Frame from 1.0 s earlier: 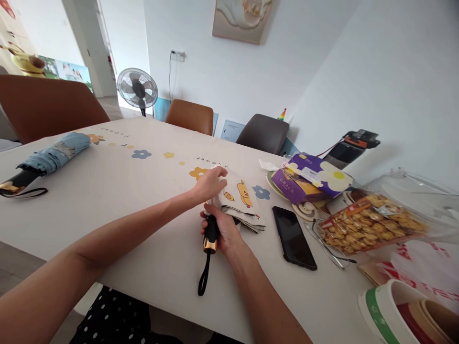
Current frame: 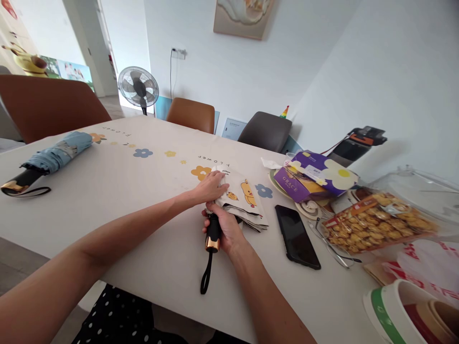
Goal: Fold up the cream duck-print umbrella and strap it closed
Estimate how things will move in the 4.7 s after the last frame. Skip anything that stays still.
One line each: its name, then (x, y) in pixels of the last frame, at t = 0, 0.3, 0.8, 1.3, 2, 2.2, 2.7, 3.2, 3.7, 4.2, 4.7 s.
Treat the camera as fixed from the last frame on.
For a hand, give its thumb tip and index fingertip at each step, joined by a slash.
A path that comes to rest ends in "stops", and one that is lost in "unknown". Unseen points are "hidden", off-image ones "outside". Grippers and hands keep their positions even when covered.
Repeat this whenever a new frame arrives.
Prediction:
cream duck-print umbrella: (229, 198) (227, 198) (227, 197) (227, 198) (226, 197) (226, 197) (228, 195) (226, 194) (228, 196) (220, 189) (218, 192)
left hand: (227, 184)/(226, 176) (220, 181)/(226, 177) (218, 179)/(223, 177) (220, 180)/(223, 179) (217, 179)/(222, 179) (217, 180)/(221, 177) (243, 209)/(242, 195) (230, 200)/(240, 198) (221, 161)/(231, 157) (177, 172)/(183, 163) (167, 190)/(169, 191)
right hand: (207, 203)/(208, 206) (207, 203)/(208, 207) (207, 203)/(208, 208) (208, 203)/(208, 208) (207, 204)/(207, 208) (207, 204)/(207, 208) (209, 208)/(209, 208) (207, 211)/(207, 211) (204, 207)/(206, 211) (214, 195)/(211, 203) (206, 207)/(209, 215)

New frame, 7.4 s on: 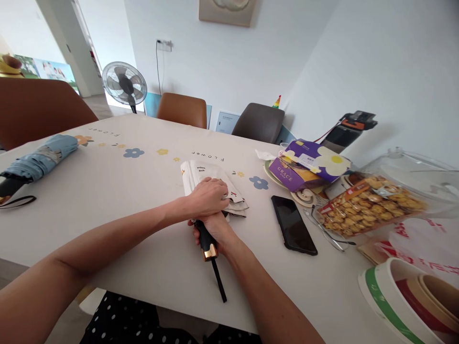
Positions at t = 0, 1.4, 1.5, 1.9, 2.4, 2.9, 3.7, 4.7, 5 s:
cream duck-print umbrella: (208, 189) (219, 189) (220, 189) (221, 190) (221, 191) (220, 191) (217, 183) (218, 186) (211, 186)
left hand: (225, 197)/(224, 201) (205, 156)/(203, 159) (205, 155)/(201, 159) (208, 154)/(200, 163) (203, 158)/(198, 165) (199, 179)/(198, 182) (178, 173)/(180, 173) (222, 172)/(216, 169) (211, 158)/(212, 160)
right hand: (193, 216)/(193, 213) (201, 204)/(201, 210) (201, 204)/(202, 209) (202, 204)/(202, 209) (202, 204)/(202, 208) (202, 203)/(204, 205) (209, 191)/(209, 197) (203, 201)/(204, 209) (197, 207)/(199, 218)

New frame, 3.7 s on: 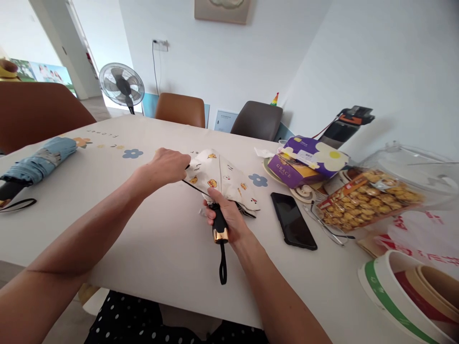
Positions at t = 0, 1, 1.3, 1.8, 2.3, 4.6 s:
cream duck-print umbrella: (216, 182) (218, 184) (210, 184) (210, 182) (199, 188) (215, 188)
left hand: (177, 173)/(179, 172) (221, 170)/(215, 168) (210, 156)/(211, 159) (208, 152)/(211, 155) (178, 132)/(174, 138) (219, 172)/(209, 167)
right hand: (209, 189)/(209, 195) (203, 199)/(204, 207) (197, 205)/(199, 216) (196, 202)/(192, 215) (187, 219)/(194, 227) (198, 203)/(199, 211)

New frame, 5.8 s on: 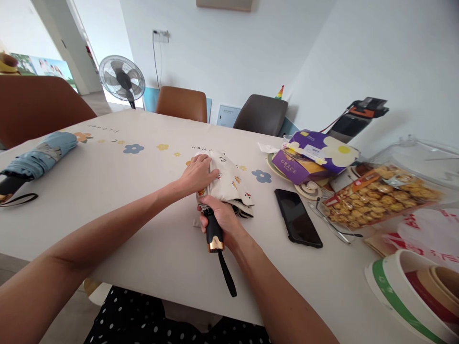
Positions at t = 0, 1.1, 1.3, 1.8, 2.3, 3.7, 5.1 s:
right hand: (200, 198)/(201, 207) (197, 203)/(199, 210) (197, 200)/(199, 208) (193, 207)/(195, 213) (195, 212)/(196, 216) (206, 194)/(206, 198) (202, 195)/(204, 202)

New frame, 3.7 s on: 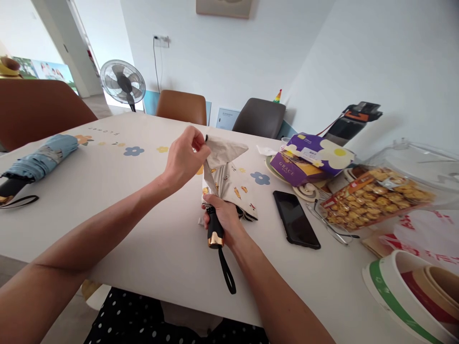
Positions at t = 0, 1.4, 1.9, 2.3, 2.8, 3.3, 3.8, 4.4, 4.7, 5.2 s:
left hand: (202, 149)/(201, 146) (206, 153)/(214, 155) (209, 158)/(217, 160) (210, 160)/(218, 162) (212, 163)/(220, 165) (213, 165)/(220, 168) (214, 167)/(221, 169) (206, 158)/(212, 162) (186, 135)/(191, 140) (232, 188)/(244, 181)

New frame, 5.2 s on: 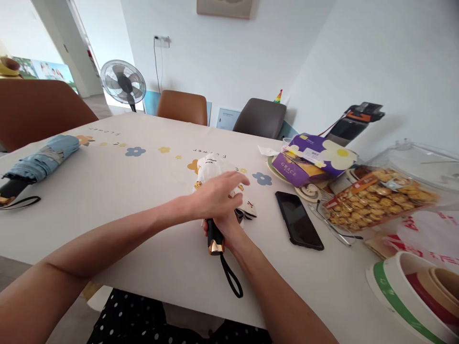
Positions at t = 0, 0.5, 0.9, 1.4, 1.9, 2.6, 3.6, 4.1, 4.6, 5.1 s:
cream duck-print umbrella: (218, 186) (223, 188) (218, 181) (220, 183) (218, 185) (218, 181) (228, 191) (230, 189) (230, 188) (233, 195)
left hand: (236, 189)/(247, 182) (216, 184)/(223, 181) (176, 159)/(181, 161) (219, 167)/(215, 156) unknown
right hand: (205, 203)/(204, 206) (201, 207)/(204, 207) (205, 196)/(205, 201) (205, 195)/(208, 204) (199, 204)/(203, 210) (198, 204)/(196, 212) (207, 198)/(207, 202) stops

